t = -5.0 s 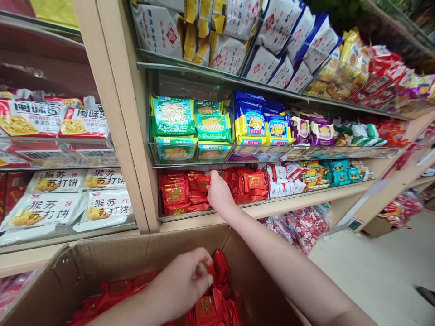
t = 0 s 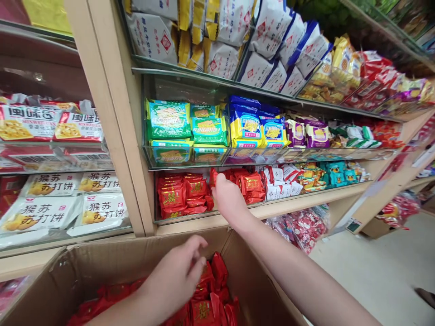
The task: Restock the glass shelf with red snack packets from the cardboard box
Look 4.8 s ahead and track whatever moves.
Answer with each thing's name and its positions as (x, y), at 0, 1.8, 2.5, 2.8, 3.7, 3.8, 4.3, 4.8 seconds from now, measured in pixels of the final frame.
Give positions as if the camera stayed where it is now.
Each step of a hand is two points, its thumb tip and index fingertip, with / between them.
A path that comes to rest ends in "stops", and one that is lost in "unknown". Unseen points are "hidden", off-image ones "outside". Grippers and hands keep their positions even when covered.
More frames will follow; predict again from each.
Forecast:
red snack packet with gold print: hidden hidden (196, 302) (204, 269) (202, 234) (199, 237) (201, 235) (205, 273)
right hand: (219, 187)/(218, 185) outside/(199, 322) outside/(193, 287) (212, 284)/(205, 244) (211, 210)/(214, 222) (209, 212)/(212, 225) (219, 213)/(215, 226) (214, 290)/(231, 284)

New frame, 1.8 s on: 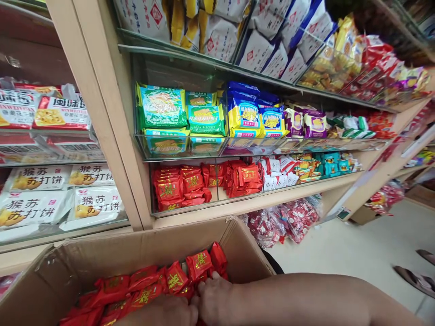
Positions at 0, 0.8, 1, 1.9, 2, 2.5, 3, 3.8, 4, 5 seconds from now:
red snack packet with gold print: hidden (195, 288) (202, 258) (200, 224) (197, 227) (198, 225) (204, 261) (204, 258) (210, 214) (204, 171)
right hand: (205, 323)/(199, 306) (202, 324)/(192, 275) (211, 271)/(203, 234) (209, 201)/(212, 213) (207, 203)/(210, 215) (217, 204)/(212, 216) (213, 277)/(230, 270) (211, 269)/(202, 247) (213, 214)/(210, 209) (192, 187)/(195, 179)

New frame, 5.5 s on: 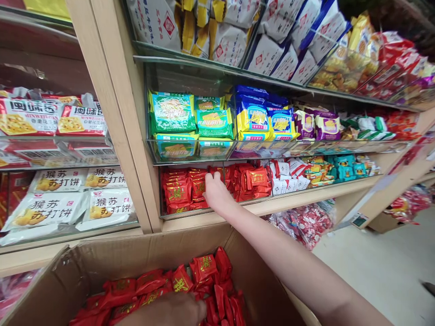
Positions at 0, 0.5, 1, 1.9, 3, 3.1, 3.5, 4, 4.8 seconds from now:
red snack packet with gold print: hidden hidden (205, 254) (205, 237) (205, 248) (208, 240) (207, 255) (213, 260) (179, 200)
right hand: (207, 191)/(206, 183) (209, 300)/(197, 267) (209, 279)/(201, 256) (219, 218)/(215, 234) (219, 269)/(211, 254) (223, 264)/(219, 237) (219, 251)/(221, 242) (221, 249)/(219, 240) (185, 202)/(186, 190)

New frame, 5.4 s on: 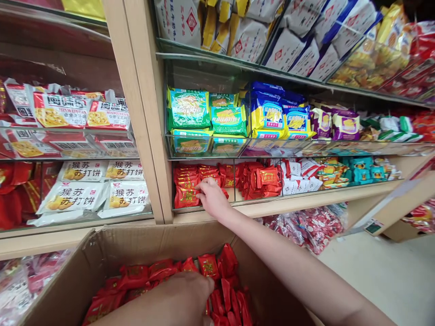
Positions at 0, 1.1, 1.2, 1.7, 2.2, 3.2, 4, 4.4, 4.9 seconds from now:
red snack packet with gold print: hidden hidden hidden hidden hidden (228, 231) (220, 232) (225, 233) (222, 237)
left hand: outside/(209, 303) outside/(216, 313) outside/(215, 313) outside/(200, 320) (203, 319)/(205, 307) (229, 231)/(219, 235) (207, 211)/(206, 223) (208, 211)/(208, 223) (230, 233)/(231, 229)
right hand: (199, 195)/(195, 192) (196, 197)/(191, 190) (196, 198)/(192, 188) outside/(233, 321) (240, 314)/(247, 311) (239, 209)/(242, 225) (234, 218)/(234, 231) (242, 213)/(240, 226) (231, 234)/(234, 222)

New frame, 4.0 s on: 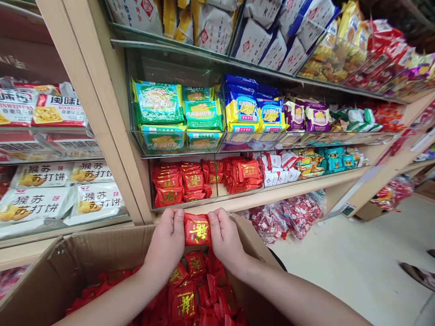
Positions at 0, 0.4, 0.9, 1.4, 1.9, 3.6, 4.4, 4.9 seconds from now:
red snack packet with gold print: (197, 230) (202, 230) (198, 235) (209, 185) (207, 182) (209, 180) hidden hidden
left hand: (183, 210)/(183, 222) (185, 210)/(185, 223) (205, 230)/(208, 226) (207, 240)/(205, 235) (212, 274)/(214, 260) (213, 281)/(214, 272) unknown
right hand: (212, 215)/(212, 227) (219, 209)/(218, 222) (207, 231)/(211, 219) (212, 191)/(216, 186) (207, 189)/(214, 184) (209, 183)/(209, 179) (229, 322)/(224, 317) (221, 289)/(216, 296)

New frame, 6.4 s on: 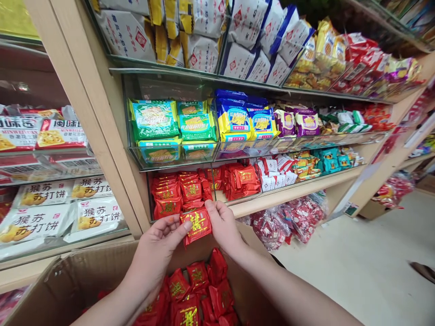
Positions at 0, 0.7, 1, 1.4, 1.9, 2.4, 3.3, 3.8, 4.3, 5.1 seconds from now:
red snack packet with gold print: (196, 224) (191, 230) (194, 227) (194, 231) (189, 238) (187, 197) (191, 196) stops
left hand: (190, 222)/(182, 217) (178, 221)/(176, 232) (179, 217)/(177, 228) (184, 221)/(182, 229) (180, 228)/(178, 235) (179, 233)/(179, 227) (194, 266)/(200, 268) outside/(185, 322) outside/(190, 320) (204, 239)/(200, 242)
right hand: (208, 201)/(206, 214) (208, 210)/(200, 222) (214, 207)/(206, 217) (210, 212)/(205, 223) (191, 251)/(193, 220) (188, 207)/(184, 188) (195, 204)/(187, 185) outside unknown

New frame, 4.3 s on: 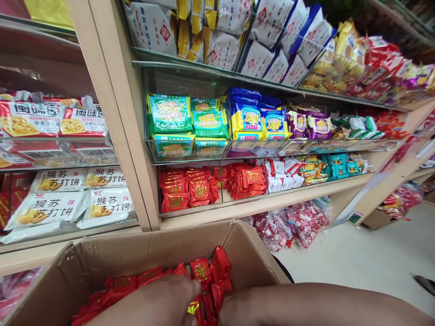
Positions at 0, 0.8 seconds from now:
left hand: (191, 323)/(196, 311) (213, 233)/(208, 237)

